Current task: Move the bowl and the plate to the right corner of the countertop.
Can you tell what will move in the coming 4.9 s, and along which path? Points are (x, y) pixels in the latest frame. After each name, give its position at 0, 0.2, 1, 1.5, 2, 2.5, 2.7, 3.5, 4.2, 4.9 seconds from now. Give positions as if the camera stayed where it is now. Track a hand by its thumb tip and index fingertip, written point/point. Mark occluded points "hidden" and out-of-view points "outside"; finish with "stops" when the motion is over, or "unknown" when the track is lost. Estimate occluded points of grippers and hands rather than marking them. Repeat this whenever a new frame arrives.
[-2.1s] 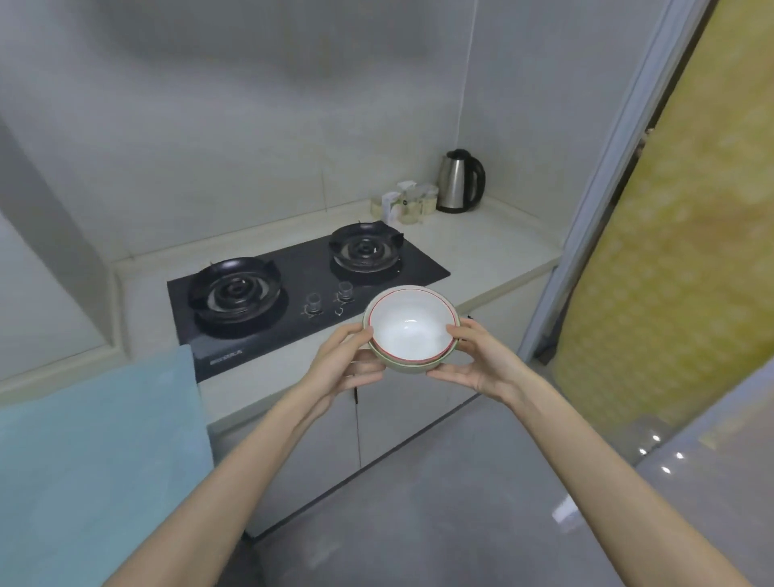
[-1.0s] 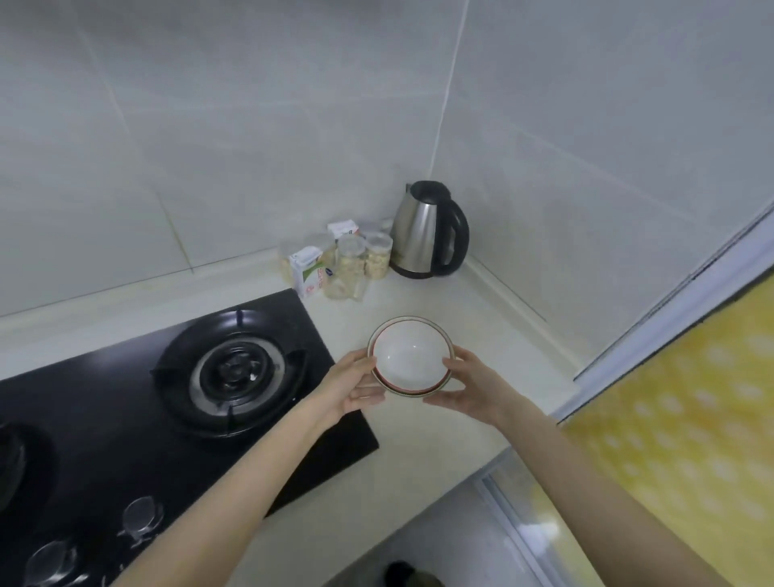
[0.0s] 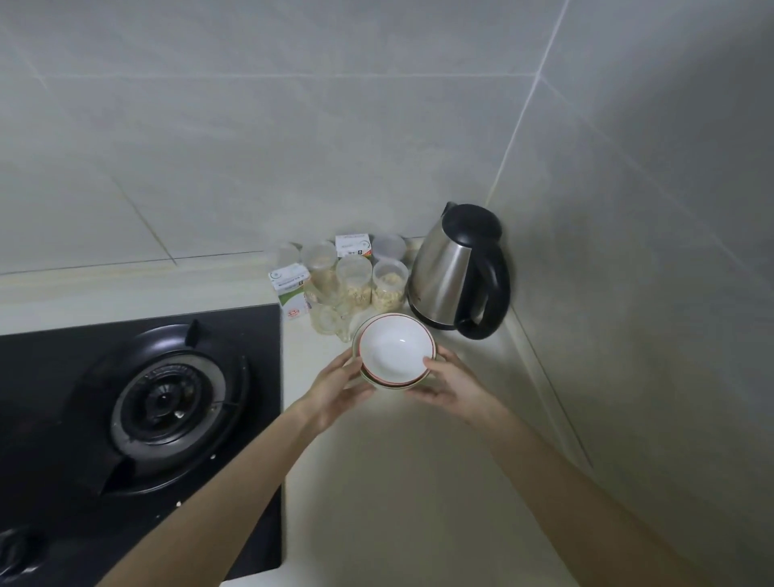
white bowls with red rim: (394, 350) (396, 347) (403, 335) stops
left hand: (367, 360)/(370, 346) (368, 359)/(371, 343) (332, 389)/(340, 374) (22, 553)/(46, 511) unknown
right hand: (418, 364)/(420, 347) (419, 362)/(421, 345) (396, 382)/(388, 382) (128, 479)/(114, 470) unknown

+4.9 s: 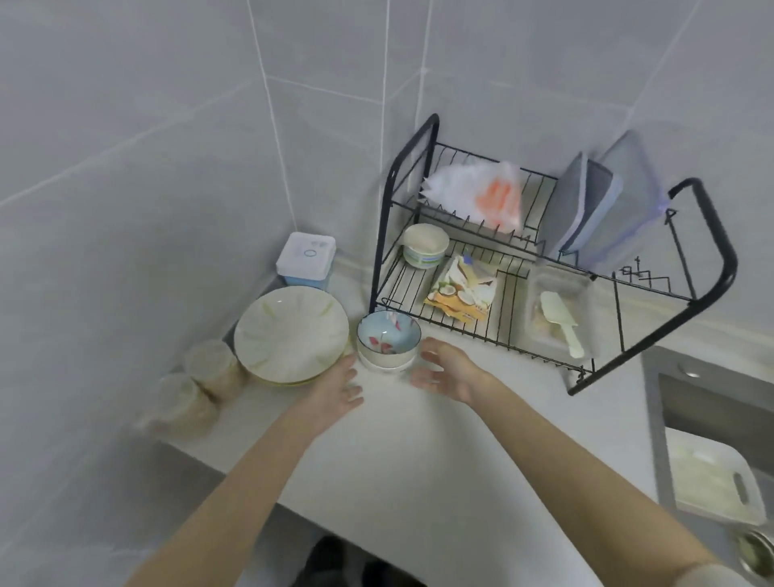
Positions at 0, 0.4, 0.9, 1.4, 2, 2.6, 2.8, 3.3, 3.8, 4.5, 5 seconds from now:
blue floral bowls: (388, 340) (390, 341) (407, 358) (515, 441) outside hidden hidden hidden hidden hidden hidden
left hand: (357, 355)/(360, 359) (367, 336)/(374, 342) (382, 347)/(384, 350) (483, 420)/(491, 423) outside unknown
right hand: (416, 349)/(414, 346) (411, 339)/(403, 342) (430, 364)/(421, 362) (545, 468)/(538, 457) outside unknown

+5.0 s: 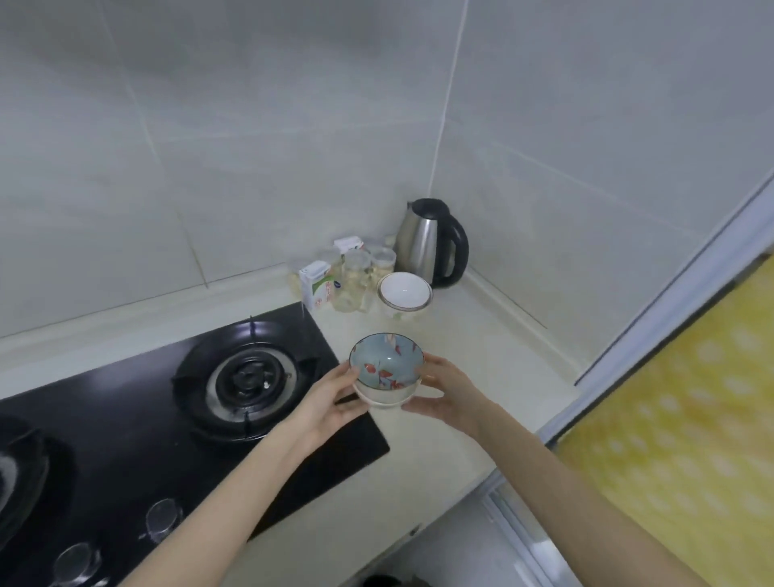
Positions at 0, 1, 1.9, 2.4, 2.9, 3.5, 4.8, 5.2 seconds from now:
blue floral bowls: (386, 368) (359, 327) (355, 314) stops
left hand: (362, 370)/(368, 360) (354, 322)/(356, 316) (331, 322)/(322, 317) (98, 540)/(77, 521) unknown
right hand: (405, 373)/(404, 361) (377, 327)/(378, 319) (363, 332)/(355, 334) (189, 445)/(170, 449) unknown

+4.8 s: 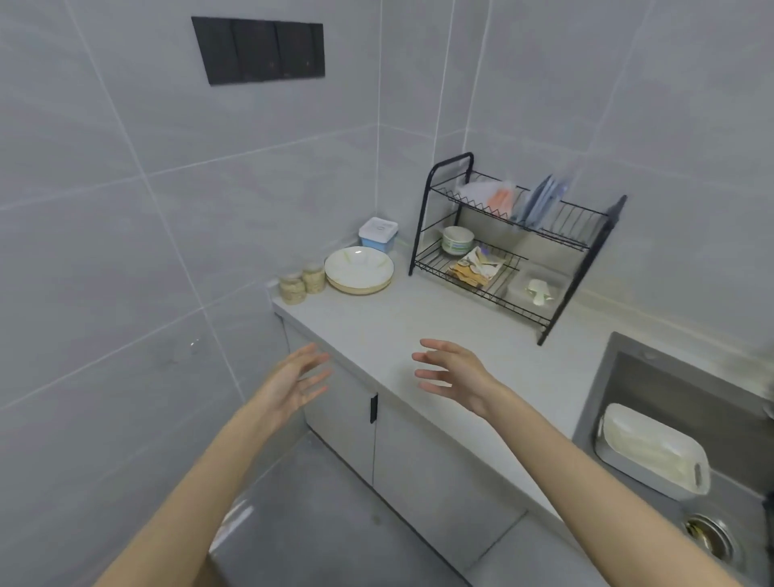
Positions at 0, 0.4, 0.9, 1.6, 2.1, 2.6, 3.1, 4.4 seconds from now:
white plates with green streaks: (359, 270) (359, 270) (359, 269) (370, 279) (423, 318) (600, 518) outside hidden
left hand: (320, 354)/(321, 344) (314, 290)/(316, 291) (329, 286)/(329, 289) (339, 281)/(342, 281) (392, 309)/(402, 305) (550, 460)/(573, 459) outside unknown
right hand: (427, 355)/(420, 344) (385, 290)/(382, 291) (376, 287)/(377, 285) (388, 306)/(386, 299) (432, 359)/(435, 356) outside unknown

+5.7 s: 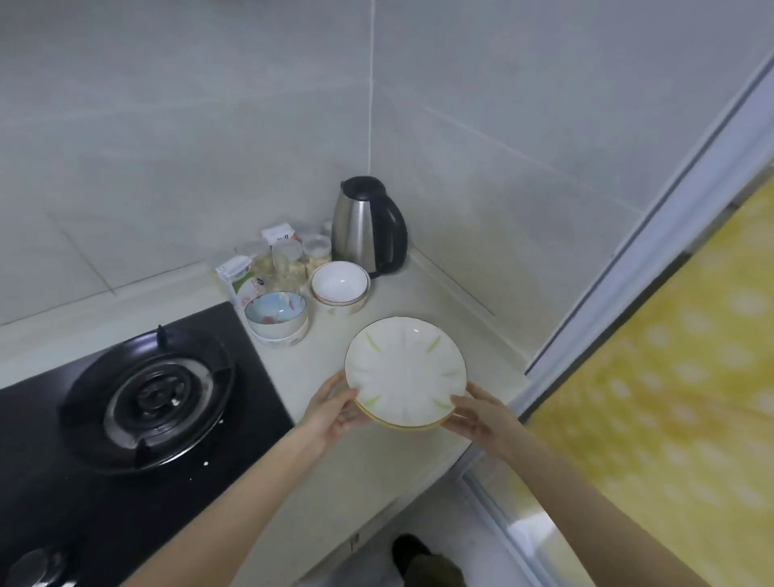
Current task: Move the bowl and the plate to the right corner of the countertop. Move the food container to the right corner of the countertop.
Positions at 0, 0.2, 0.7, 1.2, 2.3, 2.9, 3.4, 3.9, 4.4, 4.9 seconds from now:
white plates with green streaks: (405, 373) (410, 347) (412, 326) (408, 319) stops
left hand: (359, 395)/(355, 374) (373, 368)/(365, 353) (386, 344)/(377, 333) (390, 340)/(390, 332) unknown
right hand: (447, 403)/(446, 380) (450, 368)/(444, 352) (450, 339)/(443, 327) (449, 337)/(446, 341) outside unknown

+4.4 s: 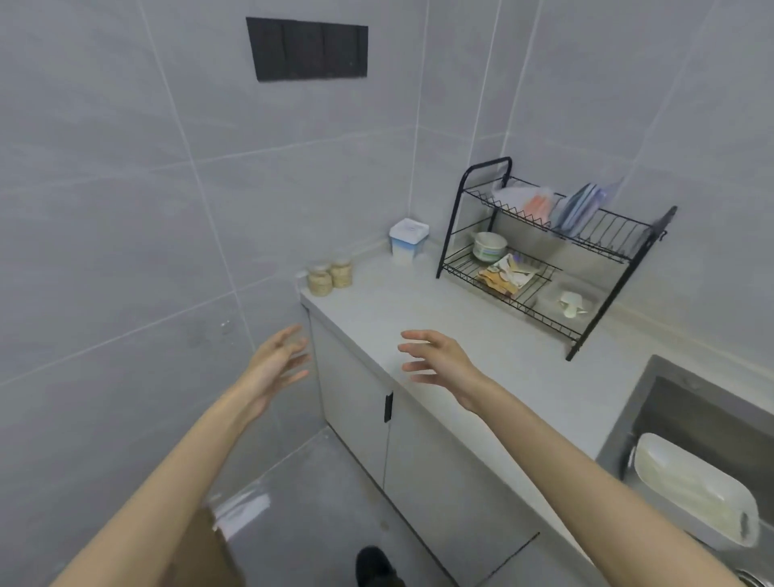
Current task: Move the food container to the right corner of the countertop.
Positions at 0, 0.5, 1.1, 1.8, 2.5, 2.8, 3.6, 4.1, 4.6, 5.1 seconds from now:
clear lidded food jar: (319, 281) (319, 281) (320, 272) (358, 276) (547, 380) (715, 553) hidden hidden hidden hidden
clear lidded food jar: (341, 274) (341, 274) (343, 264) (388, 273) (588, 420) outside hidden hidden hidden hidden
left hand: (306, 340)/(303, 323) (319, 257)/(300, 240) (322, 270)/(320, 251) (355, 275)/(356, 252) (538, 380)/(562, 349) (705, 569)/(756, 524) unknown
right hand: (406, 347)/(400, 337) (364, 263)/(365, 247) (334, 267)/(341, 247) (375, 269)/(390, 249) (569, 412)/(618, 390) outside unknown

